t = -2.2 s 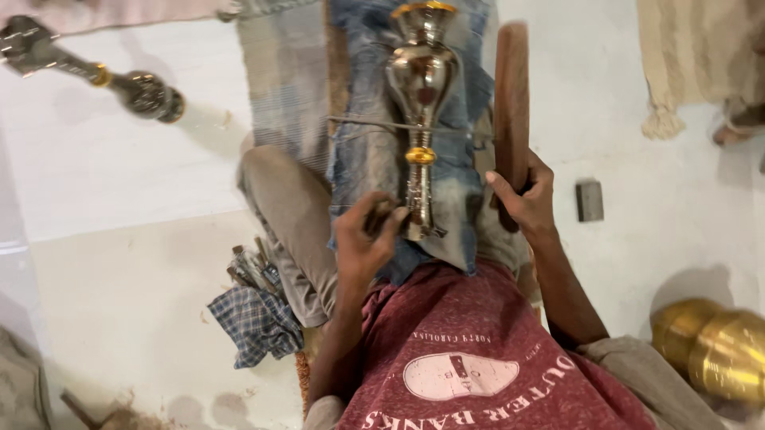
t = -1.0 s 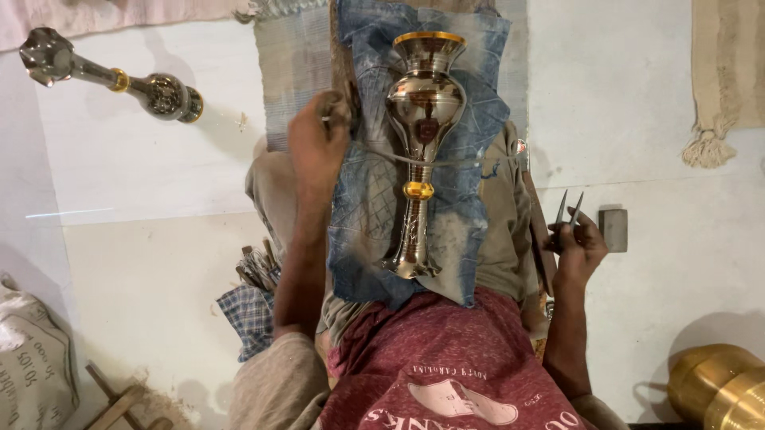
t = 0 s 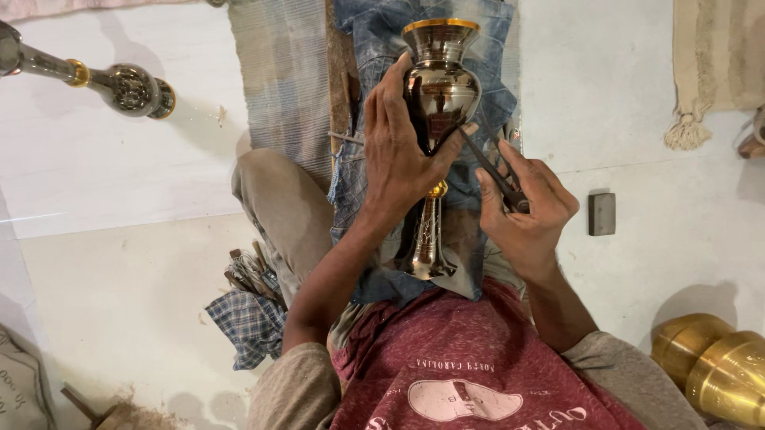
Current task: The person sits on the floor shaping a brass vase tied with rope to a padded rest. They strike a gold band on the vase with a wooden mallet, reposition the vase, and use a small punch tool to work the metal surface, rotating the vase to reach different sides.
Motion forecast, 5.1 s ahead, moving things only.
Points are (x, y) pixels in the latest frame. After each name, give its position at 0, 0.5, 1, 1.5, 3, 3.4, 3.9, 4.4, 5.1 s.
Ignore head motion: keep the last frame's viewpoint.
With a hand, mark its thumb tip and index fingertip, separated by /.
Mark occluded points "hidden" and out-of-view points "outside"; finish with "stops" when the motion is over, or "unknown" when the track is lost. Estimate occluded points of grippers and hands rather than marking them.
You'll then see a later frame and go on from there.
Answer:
metal divider compass: (502, 177) (510, 139) (509, 128) (490, 131) (497, 159) (491, 154) (502, 172) stops
right hand: (477, 175)/(504, 142) (497, 155)/(498, 111) (497, 145)/(490, 98) (484, 156)/(484, 115) (478, 155)/(474, 170) (469, 150)/(499, 132) (480, 168)/(509, 137) stops

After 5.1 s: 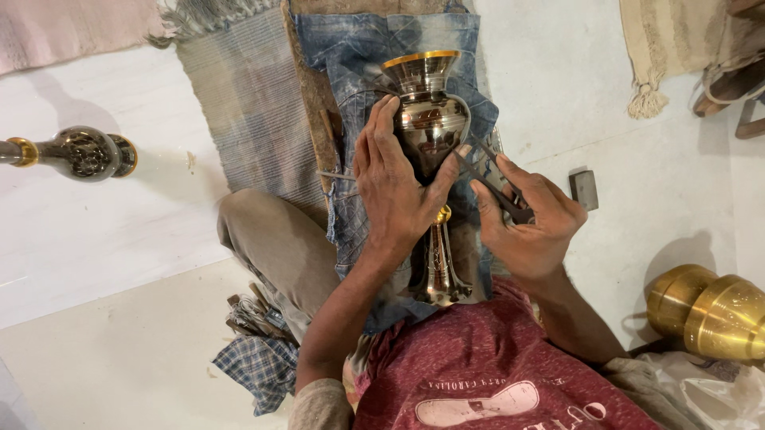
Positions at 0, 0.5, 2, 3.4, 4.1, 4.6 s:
metal divider compass: (498, 188) (497, 190) (459, 179) (501, 177) (492, 181) (457, 172)
right hand: (476, 187)/(504, 153) (478, 186)/(502, 161) (461, 217)/(448, 179) (479, 177)/(490, 142) (474, 181)/(484, 147) (472, 191)/(459, 173)

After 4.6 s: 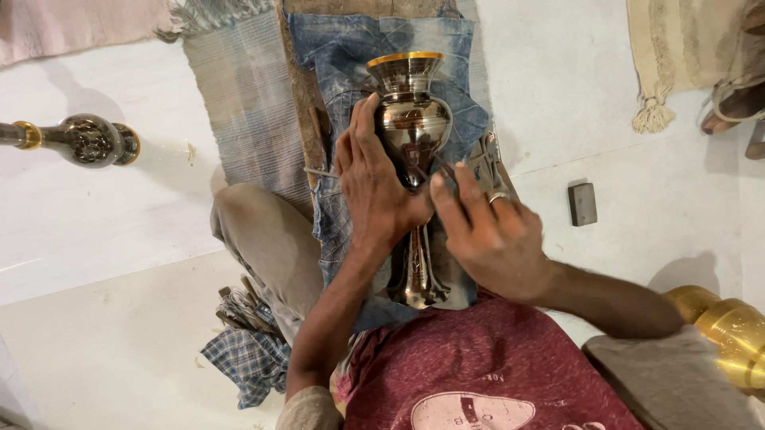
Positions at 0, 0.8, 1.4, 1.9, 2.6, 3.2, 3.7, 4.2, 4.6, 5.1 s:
metal divider compass: (442, 177) (467, 164) (441, 291) (455, 257) (479, 198) (455, 159) hidden hidden hidden hidden
left hand: (442, 169)/(365, 98) (435, 168)/(367, 99) (422, 47)/(432, 24) (383, 60)/(394, 40) (439, 159)/(360, 107) (443, 157)/(372, 106) (444, 164)/(372, 103) (452, 155)/(378, 101) stops
right hand: (456, 196)/(444, 178) (493, 136)/(525, 165) (430, 286)/(432, 262) (386, 294)/(401, 306) (460, 199)/(480, 164) (483, 184)/(455, 147) (468, 164)/(483, 167) (482, 175)/(489, 160) (491, 170)/(485, 153) (503, 195)/(477, 150)

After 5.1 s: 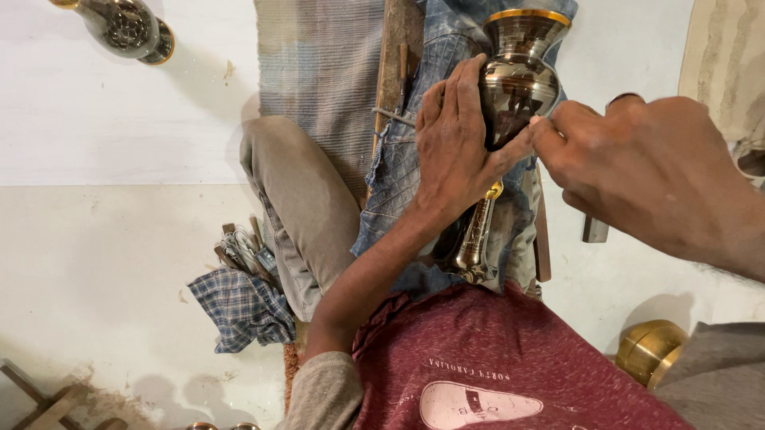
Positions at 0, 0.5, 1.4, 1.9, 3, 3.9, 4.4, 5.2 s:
dark metal vase with gold bands: (506, 129) (497, 135) (490, 138) (503, 136) (490, 144) (492, 153) (485, 147) (458, 137)
metal divider compass: hidden (596, 135) (570, 136) (544, 126) (561, 160) (524, 156) (535, 163) (519, 248)
left hand: (538, 134)/(474, 62) (530, 138)/(471, 62) (525, 137)/(469, 61) (544, 137)/(481, 54) (505, 124)/(470, 63) (482, 124)/(476, 62) (478, 121)/(467, 63) (541, 27)/(527, 22)
right hand: (579, 182)/(566, 132) (581, 154)/(586, 105) (574, 159)/(573, 120) (561, 142)/(603, 149) (544, 162)/(542, 159) (513, 189)/(514, 172) (545, 168)/(565, 176) (516, 240)/(515, 216)

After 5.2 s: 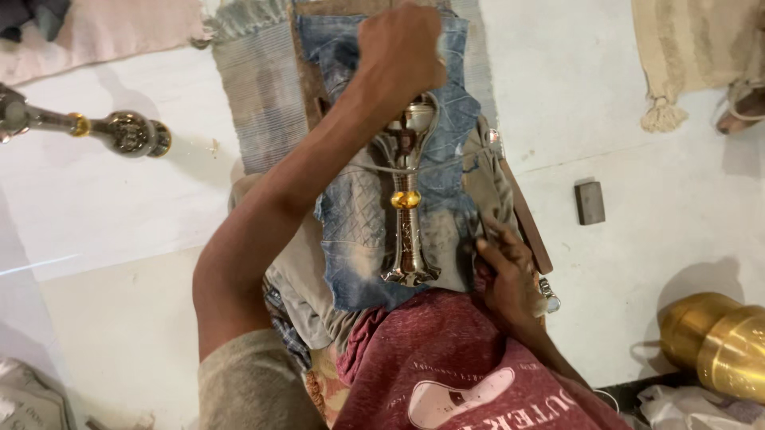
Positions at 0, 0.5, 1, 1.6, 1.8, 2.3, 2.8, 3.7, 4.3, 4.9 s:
dark metal vase with gold bands: (405, 155) (401, 149) (401, 157) (412, 150) (413, 149) (423, 146) (423, 144) (422, 145) (415, 151) (412, 152)
metal divider compass: (484, 245) (467, 251) (484, 206) (473, 175) (452, 140) hidden hidden hidden (471, 136) (472, 136)
left hand: (440, 45)/(426, 45) (416, 33)/(408, 35) (387, 93)/(348, 44) (434, 148)/(353, 97) (439, 144)/(365, 93) (448, 139)/(376, 93) (446, 139)/(373, 93) (443, 139)/(370, 95) (441, 145)/(368, 96) (436, 144)/(368, 96)
right hand: (478, 238)/(475, 216) (470, 254)/(467, 220) (460, 209)/(480, 173) (454, 176)/(472, 148) (469, 161)/(455, 138) (460, 132)/(467, 120) (479, 136)/(448, 125) (471, 151)/(450, 127) (463, 147)/(454, 110) (464, 150)/(459, 115)

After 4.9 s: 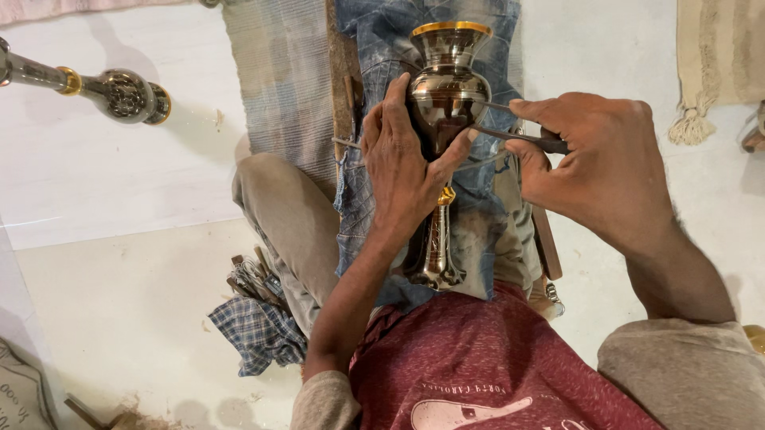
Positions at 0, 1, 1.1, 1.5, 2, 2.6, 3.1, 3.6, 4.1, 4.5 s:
metal divider compass: (524, 134) (525, 136) (526, 137) (526, 138) (505, 160) (473, 149) (472, 157) (495, 171) (553, 124) (565, 221)
small metal punch: (350, 93) (350, 93) (350, 93) (350, 93) (350, 93) (350, 93) (350, 93) (350, 93) (350, 93) (317, 96)
left hand: (474, 138)/(405, 78) (482, 130)/(423, 65) (484, 128)/(423, 65) (478, 135)/(415, 66) (472, 162)/(412, 70) (475, 159)/(413, 74) (469, 159)/(412, 76) (473, 165)/(410, 75) (369, 107)/(350, 86) (341, 99)/(336, 86)
right hand: (512, 148)/(512, 108) (506, 140)/(544, 128) (510, 127)/(521, 105) (511, 146)/(520, 117) (494, 160)/(492, 172) (469, 202)/(464, 165) (466, 202)/(466, 161) (506, 177)/(520, 174) (548, 136)/(545, 137) (560, 205)/(573, 189)

